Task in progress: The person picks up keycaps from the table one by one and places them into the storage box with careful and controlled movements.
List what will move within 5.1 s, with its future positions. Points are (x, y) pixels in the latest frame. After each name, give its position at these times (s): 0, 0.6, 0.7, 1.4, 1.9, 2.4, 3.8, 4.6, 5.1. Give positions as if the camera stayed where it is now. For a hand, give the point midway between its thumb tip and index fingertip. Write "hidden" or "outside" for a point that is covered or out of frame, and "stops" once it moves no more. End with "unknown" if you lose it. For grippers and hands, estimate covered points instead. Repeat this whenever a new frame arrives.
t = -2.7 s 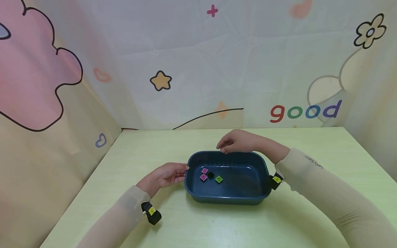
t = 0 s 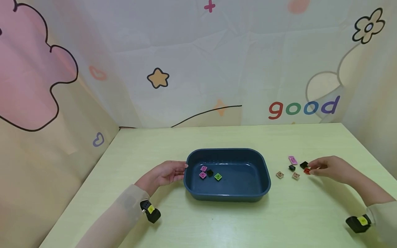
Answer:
red keycap: (307, 171) (307, 171) (307, 171) (307, 170) (309, 165) (308, 155) (273, 138) (243, 139) (222, 143)
right hand: (305, 166) (303, 167) (303, 167) (304, 167) (305, 162) (304, 153) (270, 138) (241, 139) (222, 142)

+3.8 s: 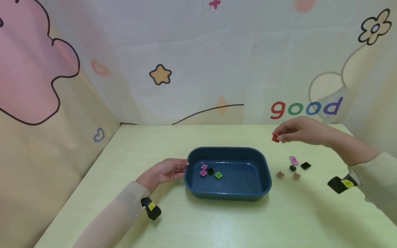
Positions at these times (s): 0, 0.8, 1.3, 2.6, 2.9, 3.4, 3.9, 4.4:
red keycap: (275, 138) (245, 138) (224, 142) (202, 177) (201, 182) stops
right hand: (273, 138) (243, 138) (224, 141) (204, 172) (203, 176) (203, 177) (202, 177) (202, 166)

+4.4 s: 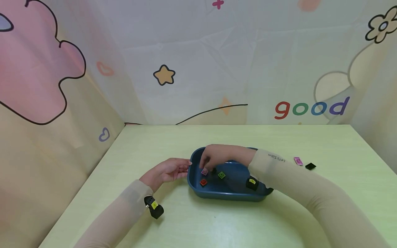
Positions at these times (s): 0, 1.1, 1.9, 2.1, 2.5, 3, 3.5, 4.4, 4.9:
right hand: (205, 166) (241, 144) (301, 155) (307, 159) (314, 161) (310, 163) (308, 163) (309, 165) (311, 160)

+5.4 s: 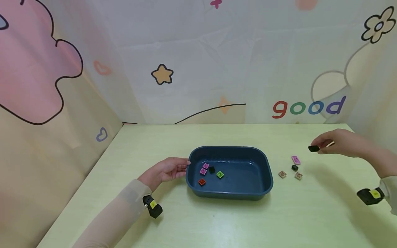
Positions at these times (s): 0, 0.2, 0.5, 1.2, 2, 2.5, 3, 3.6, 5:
wide black keycap: (314, 148) (313, 145) (304, 140) (282, 131) (250, 132) (234, 138) (220, 151) (212, 168) (212, 176)
right hand: (309, 149) (307, 146) (300, 141) (279, 132) (249, 133) (234, 138) (221, 149) (213, 165) (213, 171)

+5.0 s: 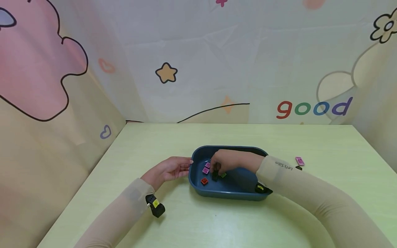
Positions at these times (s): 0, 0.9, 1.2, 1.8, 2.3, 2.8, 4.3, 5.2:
right hand: (215, 171) (216, 169) (218, 166) (226, 150) (248, 140) (277, 140) (299, 174) (300, 172)

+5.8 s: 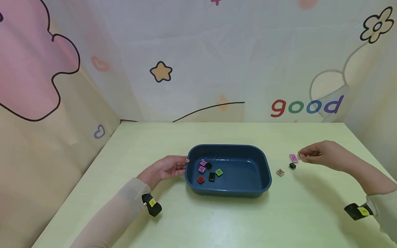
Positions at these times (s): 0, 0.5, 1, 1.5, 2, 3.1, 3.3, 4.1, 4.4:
tan keycap: (301, 156) (297, 139) (282, 130) (265, 124) (241, 127) (215, 158) (216, 161) (216, 166) (216, 166)
right hand: (297, 155) (292, 141) (278, 132) (262, 126) (240, 129) (216, 157) (216, 160) stops

